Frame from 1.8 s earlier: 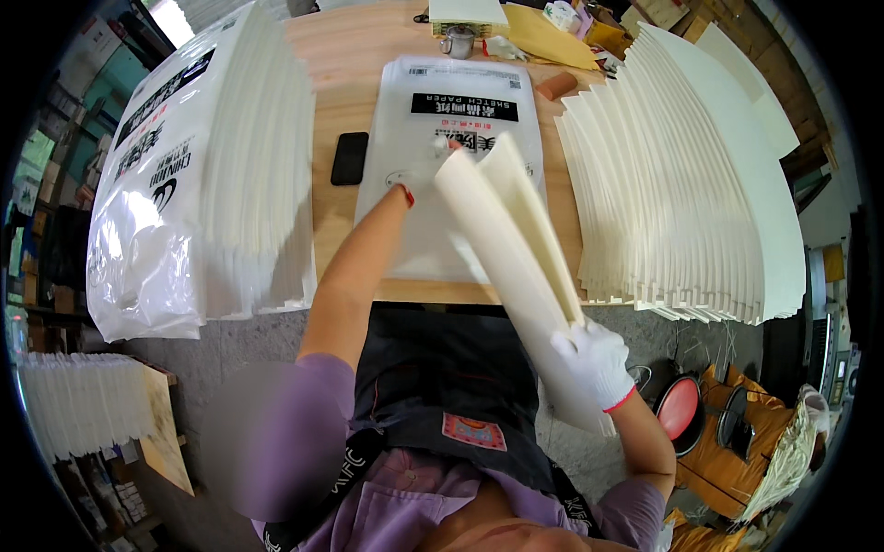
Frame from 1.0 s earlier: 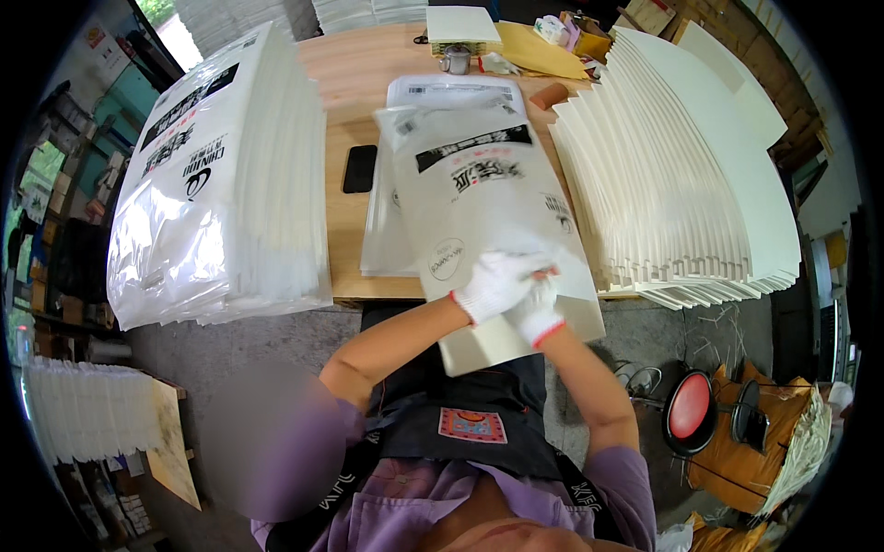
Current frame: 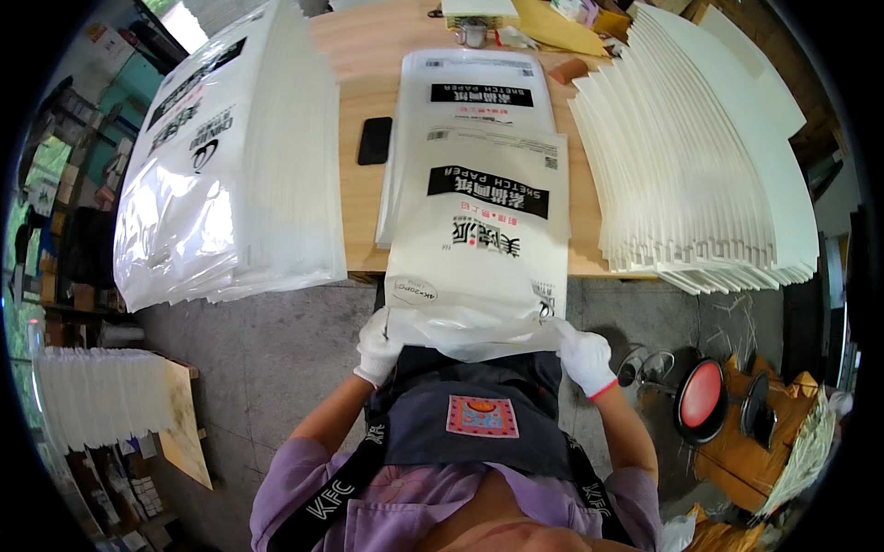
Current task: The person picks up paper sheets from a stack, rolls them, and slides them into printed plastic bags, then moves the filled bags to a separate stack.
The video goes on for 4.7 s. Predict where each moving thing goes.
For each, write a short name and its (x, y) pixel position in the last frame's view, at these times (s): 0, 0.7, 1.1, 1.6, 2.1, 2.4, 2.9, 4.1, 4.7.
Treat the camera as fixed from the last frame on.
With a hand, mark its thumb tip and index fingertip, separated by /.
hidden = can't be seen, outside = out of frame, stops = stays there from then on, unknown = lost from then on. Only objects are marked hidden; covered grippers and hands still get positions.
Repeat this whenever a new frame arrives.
bundle of cream paper sheets: (478, 241) (488, 231) (214, 151) (198, 145) hidden hidden hidden hidden hidden
printed plastic sketch paper bag: (478, 237) (487, 231) (215, 151) (187, 149) (183, 131) stops
bundle of cream paper sheets: (746, 138) (746, 138) (746, 138) (746, 138) (746, 138) (757, 139) (752, 135) (535, 254) (574, 220)
printed plastic sketch paper bag: (472, 99) (472, 99) (472, 99) (472, 99) (472, 99) (472, 99) (472, 99) (472, 99) (475, 130)
left hand: (401, 329)/(403, 316) (420, 248)/(422, 237) (89, 308)/(86, 290) (120, 261)/(121, 260) (332, 304)/(335, 302) (472, 263)/(476, 259) (717, 120)/(715, 145) (549, 312)/(526, 262) (484, 190)/(485, 189)
right hand: (565, 337)/(556, 322) (532, 322)/(523, 322) (415, 187)/(402, 165) (239, 109)/(269, 144) (596, 211)/(604, 203) (766, 261)/(780, 251) (787, 244)/(793, 233) (538, 248)/(552, 258) (593, 268)/(615, 280)

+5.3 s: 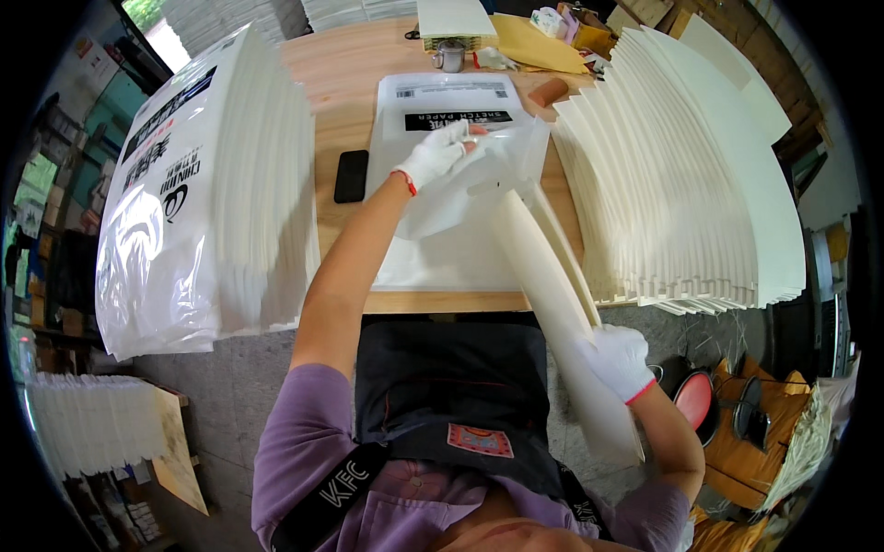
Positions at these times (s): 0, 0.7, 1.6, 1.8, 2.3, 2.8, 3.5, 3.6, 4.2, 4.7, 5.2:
bundle of cream paper sheets: (566, 310) (542, 313) (456, 267) (458, 266) (448, 293) (446, 255) (441, 254) (437, 253) (441, 250) (441, 231) (132, 167)
printed plastic sketch paper bag: (463, 172) (451, 179) (448, 244) (454, 232) (449, 293) (445, 258) (440, 256) (436, 256) (440, 252) (433, 239) (119, 180)
left hand: (471, 148)/(484, 140) (467, 158)/(480, 146) (469, 365)/(472, 353) (386, 322)/(380, 308) (384, 384)/(385, 384) (359, 358)/(369, 360) (373, 344)/(377, 355) (365, 339)/(374, 342) (317, 357)/(326, 353) (371, 263)/(382, 249) (38, 290)/(37, 284)
right hand: (585, 344)/(596, 346) (568, 353)/(576, 354) (560, 311)/(566, 299) (553, 326)/(559, 321) (534, 393)/(543, 395) (530, 323)/(529, 319) (516, 316)/(508, 311) (516, 317)/(507, 312) (522, 315)/(513, 310) (487, 328)/(470, 316) (225, 168)/(236, 182)

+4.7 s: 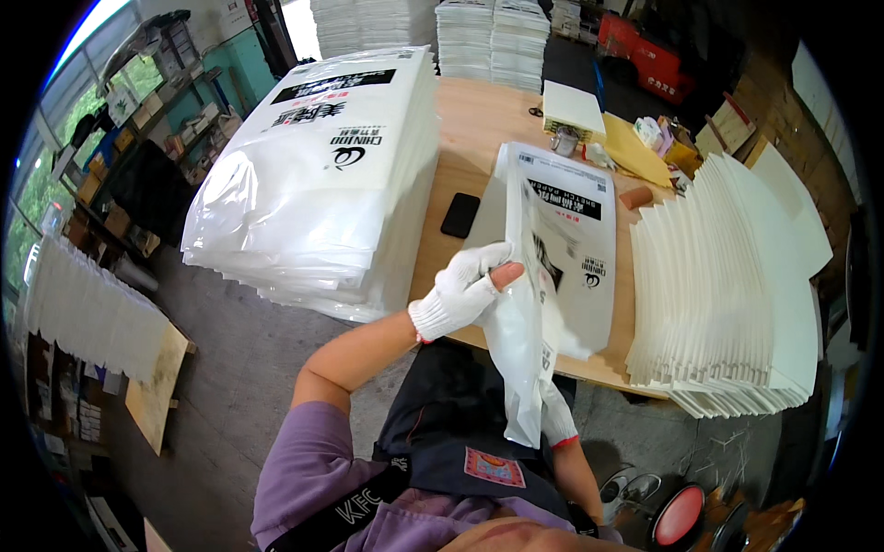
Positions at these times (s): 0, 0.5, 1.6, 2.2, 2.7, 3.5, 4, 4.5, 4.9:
bundle of cream paper sheets: (532, 283) (298, 107) hidden hidden hidden hidden hidden hidden hidden
printed plastic sketch paper bag: (532, 283) (299, 107) (305, 133) stops
bundle of cream paper sheets: (780, 269) (780, 269) (791, 280) (759, 337) (612, 330) (605, 343) (630, 332) (604, 364) (576, 345)
printed plastic sketch paper bag: (573, 235) (573, 235) (573, 235) (573, 235) (573, 235) (552, 240) (549, 254) (566, 252) (591, 290)
left hand: (507, 272)/(512, 267) (145, 145)/(141, 142) (575, 356)/(575, 355) (711, 276)/(706, 276) (503, 302)/(507, 300) (545, 319)/(547, 304) (535, 313)/(537, 312) (590, 256)/(595, 251) (608, 367)/(616, 368)
right hand: (541, 378)/(527, 365) (398, 154)/(398, 169) (767, 357)/(777, 355) (761, 388)/(775, 367) (667, 382)/(671, 355) (610, 359)/(613, 373) (631, 386)/(639, 397) (609, 413)/(614, 415) (565, 353)/(570, 347)

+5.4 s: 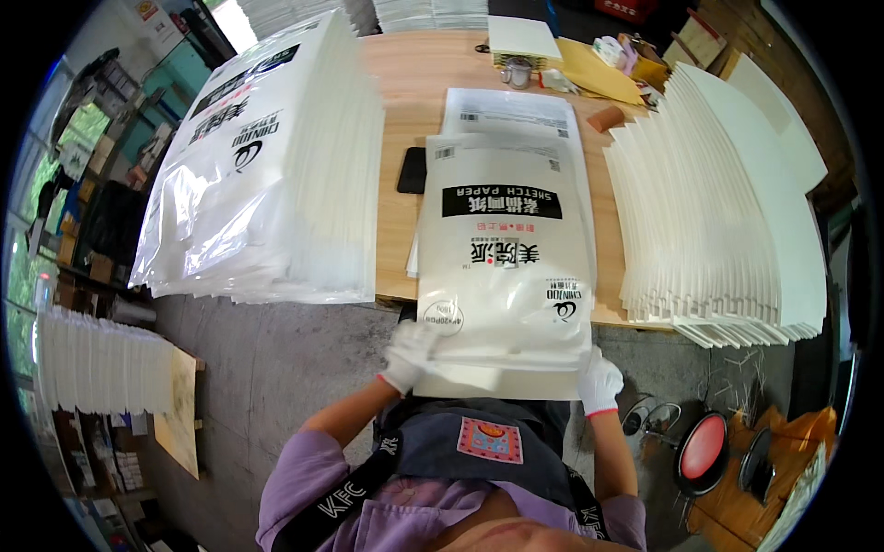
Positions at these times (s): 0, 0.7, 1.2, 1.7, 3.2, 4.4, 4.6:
bundle of cream paper sheets: (503, 276) (520, 257) (516, 247) (190, 145) hidden hidden hidden
printed plastic sketch paper bag: (503, 255) (520, 257) (515, 247) (193, 144) (223, 140) stops
bundle of cream paper sheets: (771, 193) (771, 193) (771, 193) (771, 193) (785, 197) (563, 287) (568, 292)
left hand: (444, 358)/(453, 340) (411, 371)/(406, 368) (469, 266)/(469, 252) (55, 229)/(74, 206) (700, 246)/(698, 252) (553, 351)/(548, 301) (565, 361)/(569, 318)
right hand: (585, 354)/(590, 351) (578, 401)/(582, 410) (554, 341)/(545, 340) (369, 157)/(371, 171) (795, 302)/(802, 287) (570, 289)/(580, 295) (578, 290)/(584, 293)

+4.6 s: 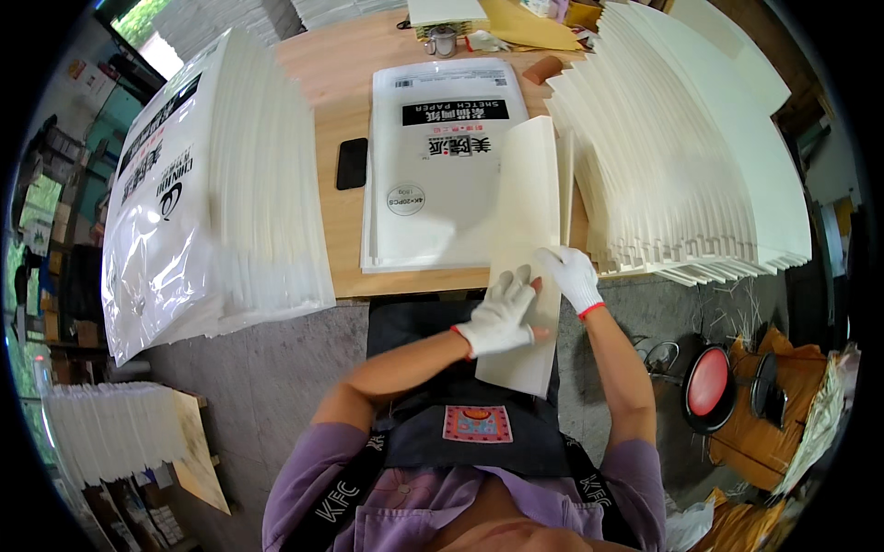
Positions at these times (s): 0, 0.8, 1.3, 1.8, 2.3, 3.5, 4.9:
bundle of cream paper sheets: (532, 255) (529, 264) (566, 286) (523, 238) (465, 262) (456, 232) hidden
printed plastic sketch paper bag: (445, 163) (454, 155) (453, 161) (476, 191) (460, 225) (460, 229) hidden
left hand: (538, 329)/(535, 283) (441, 133)/(448, 125) (487, 169)/(497, 158) (584, 289)/(598, 281) (447, 328)/(449, 322) (374, 299)/(374, 294) (340, 325)/(345, 327)
right hand: (539, 253)/(548, 254) (574, 318)/(584, 317) (598, 351)/(612, 351) (518, 258)/(521, 243) (555, 290)/(553, 263) (529, 320)/(523, 317) (475, 245)/(479, 245)

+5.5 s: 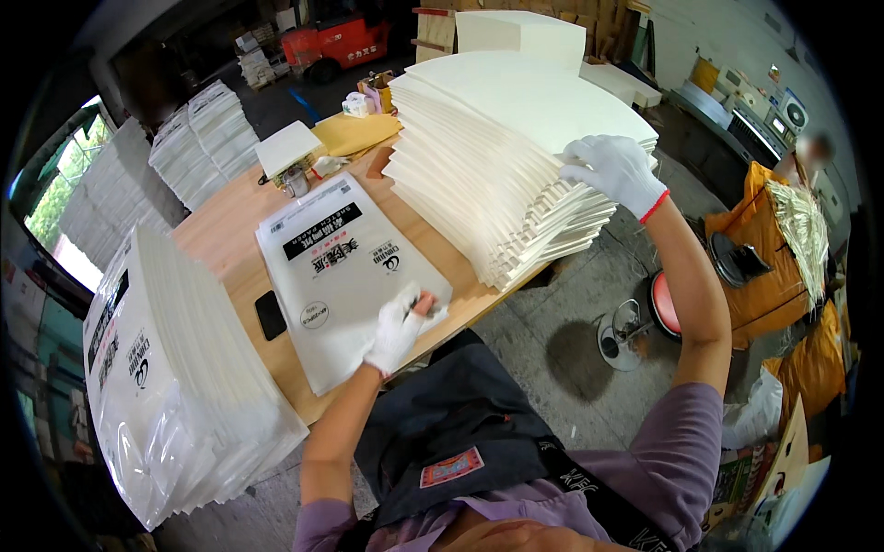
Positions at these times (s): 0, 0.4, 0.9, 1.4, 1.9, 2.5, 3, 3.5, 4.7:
bundle of cream paper sheets: (532, 97) (533, 102) (448, 258) (451, 314) (450, 293) (437, 318) (468, 341) (420, 306) (376, 352)
printed plastic sketch paper bag: (345, 269) (345, 269) (345, 269) (345, 269) (326, 278) (326, 276) (333, 279) (326, 285) (358, 342)
left hand: (427, 297)/(429, 305) (473, 143)/(487, 144) (340, 280)/(351, 280) (465, 365)/(424, 338) (376, 314)/(367, 308) (373, 311)/(375, 309) (335, 261)/(336, 250) (470, 312)/(480, 301) (353, 453)/(350, 444)
right hand: (569, 171)/(577, 157) (558, 164)/(561, 159) (591, 205)/(574, 175) (444, 314)/(455, 302) (451, 290)/(482, 288) (479, 333)/(489, 325) (501, 355)/(505, 351) (426, 328)/(426, 316) (484, 374)/(457, 365)

